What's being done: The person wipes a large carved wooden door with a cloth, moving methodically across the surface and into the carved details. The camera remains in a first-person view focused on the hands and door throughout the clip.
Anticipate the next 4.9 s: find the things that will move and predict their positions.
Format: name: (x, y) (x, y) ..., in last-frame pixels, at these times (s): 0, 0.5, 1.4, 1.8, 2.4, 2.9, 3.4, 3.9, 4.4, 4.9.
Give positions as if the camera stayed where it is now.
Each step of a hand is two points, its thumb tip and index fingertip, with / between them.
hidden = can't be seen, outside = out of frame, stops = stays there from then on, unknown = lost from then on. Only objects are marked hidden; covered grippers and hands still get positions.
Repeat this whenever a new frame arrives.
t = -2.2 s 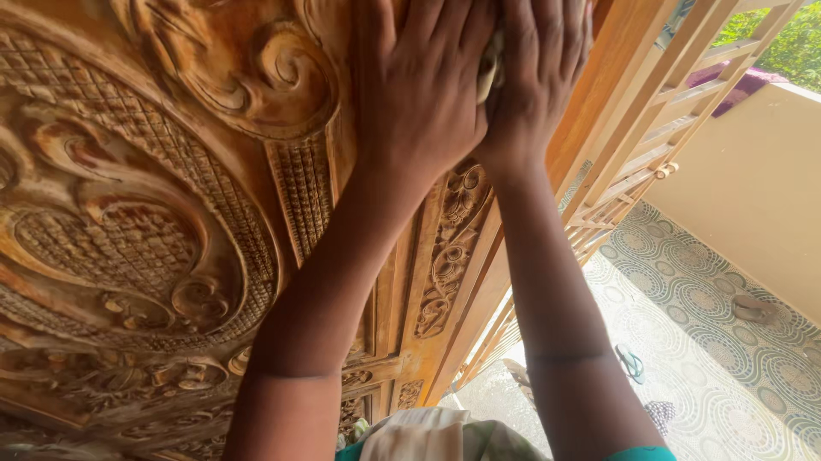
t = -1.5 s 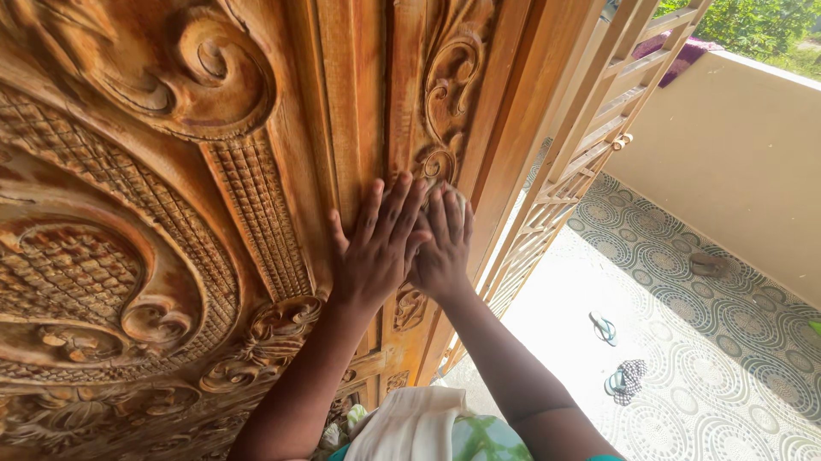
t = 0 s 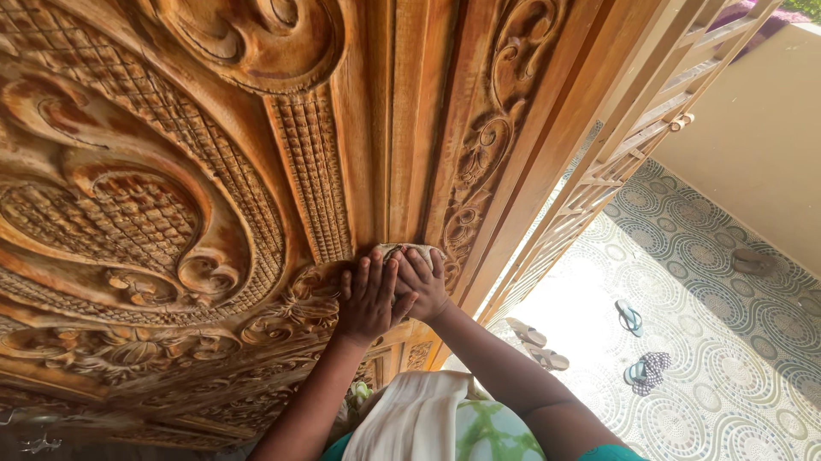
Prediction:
crumpled beige cloth: (405, 256) (472, 186) (517, 192) (492, 221) (360, 267) (333, 262) (327, 259) (354, 280) (386, 217) (373, 294)
left hand: (413, 292)/(392, 253) (491, 253)/(481, 201) (528, 247)/(531, 205) (521, 282)/(523, 237) (353, 302)/(341, 267) (313, 297)/(287, 260) (301, 303)/(260, 275) (329, 311)/(312, 287) (343, 267)/(343, 240) (354, 322)/(369, 303)
right hand: (383, 288)/(385, 259) (455, 211)/(473, 186) (494, 210)/(520, 186) (464, 243)/(478, 223) (341, 305)/(329, 277) (304, 299)/(291, 268) (295, 294)/(263, 276) (335, 306)/(313, 290) (360, 249)/(345, 234) (375, 320)/(363, 304)

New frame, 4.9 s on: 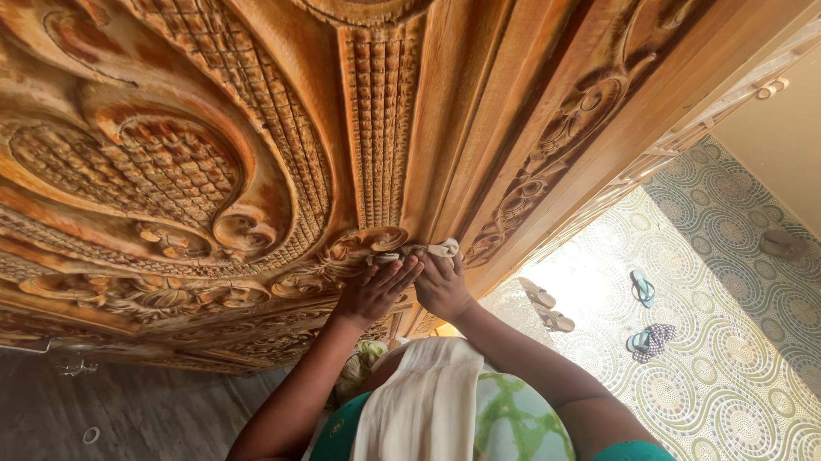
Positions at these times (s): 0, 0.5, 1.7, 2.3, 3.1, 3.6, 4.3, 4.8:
crumpled beige cloth: (423, 252) (366, 247) (442, 256) (390, 213) (317, 220) outside (312, 280) (488, 247)
left hand: (402, 281)/(422, 262) (330, 286)/(330, 282) (475, 348)/(425, 275) (383, 253)/(346, 254) (301, 257)/(300, 238) outside (299, 311)/(292, 296) (451, 282)/(461, 260)
right hand: (420, 278)/(410, 262) (363, 284)/(344, 277) (444, 303)/(446, 275) (427, 216)/(429, 197) (305, 248)/(286, 228) (14, 206)/outside (316, 313)/(281, 302) (473, 263)/(460, 256)

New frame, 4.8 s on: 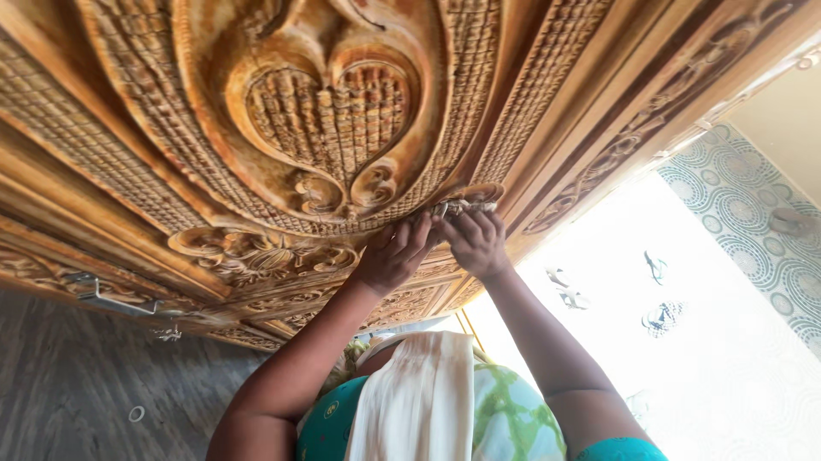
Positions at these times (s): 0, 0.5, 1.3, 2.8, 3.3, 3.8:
crumpled beige cloth: (459, 209) (488, 245) (279, 289) (346, 287) (180, 291) (86, 238)
left hand: (423, 241)/(433, 219) (470, 261)/(483, 235) (259, 308)/(263, 287) (332, 305)/(337, 285) (182, 304)/(181, 285) (105, 272)/(80, 257)
right hand: (446, 225)/(433, 215) (490, 251)/(486, 241) (285, 315)/(250, 311) (353, 303)/(328, 300) (196, 308)/(153, 308) (114, 270)/(88, 251)

